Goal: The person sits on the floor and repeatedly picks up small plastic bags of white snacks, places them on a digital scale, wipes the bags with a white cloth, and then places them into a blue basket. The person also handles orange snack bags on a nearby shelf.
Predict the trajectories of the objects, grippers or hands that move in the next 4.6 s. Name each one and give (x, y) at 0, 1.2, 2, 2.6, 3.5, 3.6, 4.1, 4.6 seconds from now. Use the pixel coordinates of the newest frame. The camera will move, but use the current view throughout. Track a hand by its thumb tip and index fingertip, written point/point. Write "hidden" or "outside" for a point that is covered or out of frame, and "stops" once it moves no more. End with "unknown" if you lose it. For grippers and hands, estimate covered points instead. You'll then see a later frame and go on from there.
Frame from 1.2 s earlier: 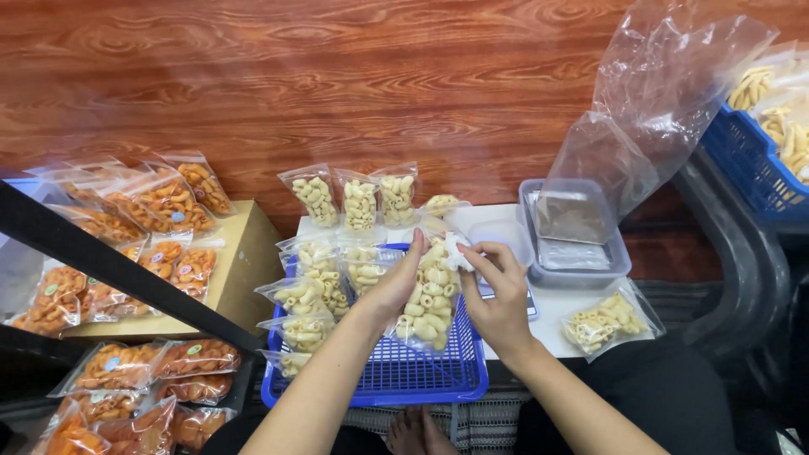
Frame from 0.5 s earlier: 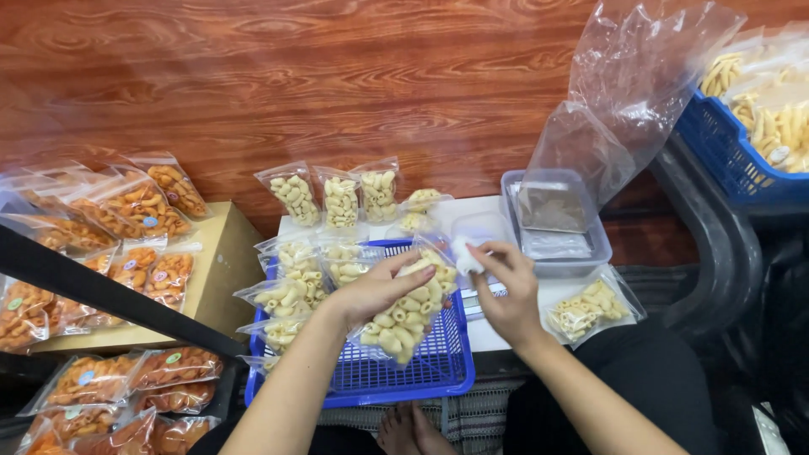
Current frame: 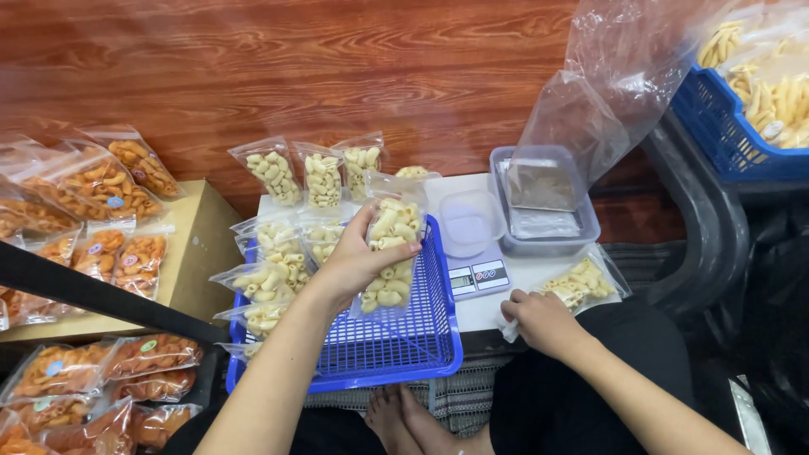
clear bag of white macaroni-shaped snacks: (391, 249) (388, 240) (375, 242) (396, 261) (452, 200) (439, 216) stops
small white cloth: (509, 327) hidden hidden (514, 306) stops
left hand: (413, 254)/(389, 204) (411, 273)/(404, 214) (405, 275)/(407, 216) (420, 300)/(422, 207) (412, 252)/(382, 184) (406, 250)/(378, 184) (404, 245)/(379, 186) (402, 243)/(376, 186)
right hand: (524, 321)/(513, 318) (496, 285)/(489, 279) (499, 295)/(494, 279) (472, 255)/(473, 196) (489, 183)/(487, 176) (483, 195)/(477, 184) (490, 183)/(484, 177) (461, 218)/(465, 200)

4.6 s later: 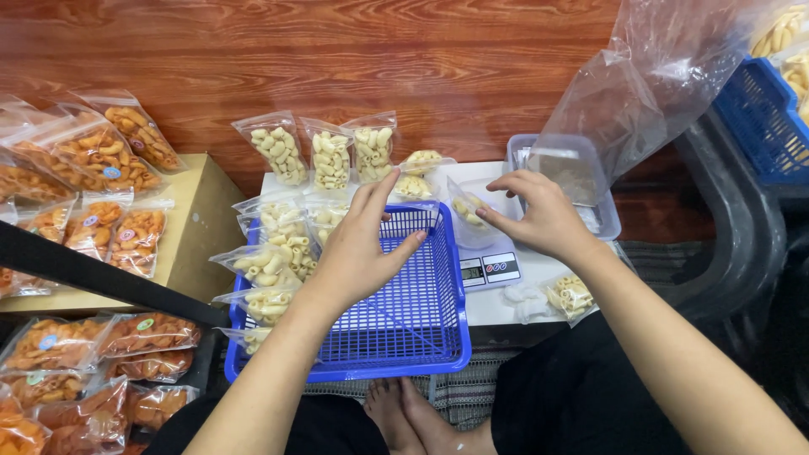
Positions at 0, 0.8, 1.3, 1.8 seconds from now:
clear bag of white macaroni-shaped snacks: (470, 212) (375, 249) (306, 256) (314, 257)
left hand: (423, 234)/(397, 170) (297, 175)/(273, 143) (309, 227)/(304, 197) (320, 238)/(312, 203)
right hand: (485, 209)/(490, 189) (438, 206)/(436, 198) (336, 261)/(330, 243) (347, 280)/(372, 235)

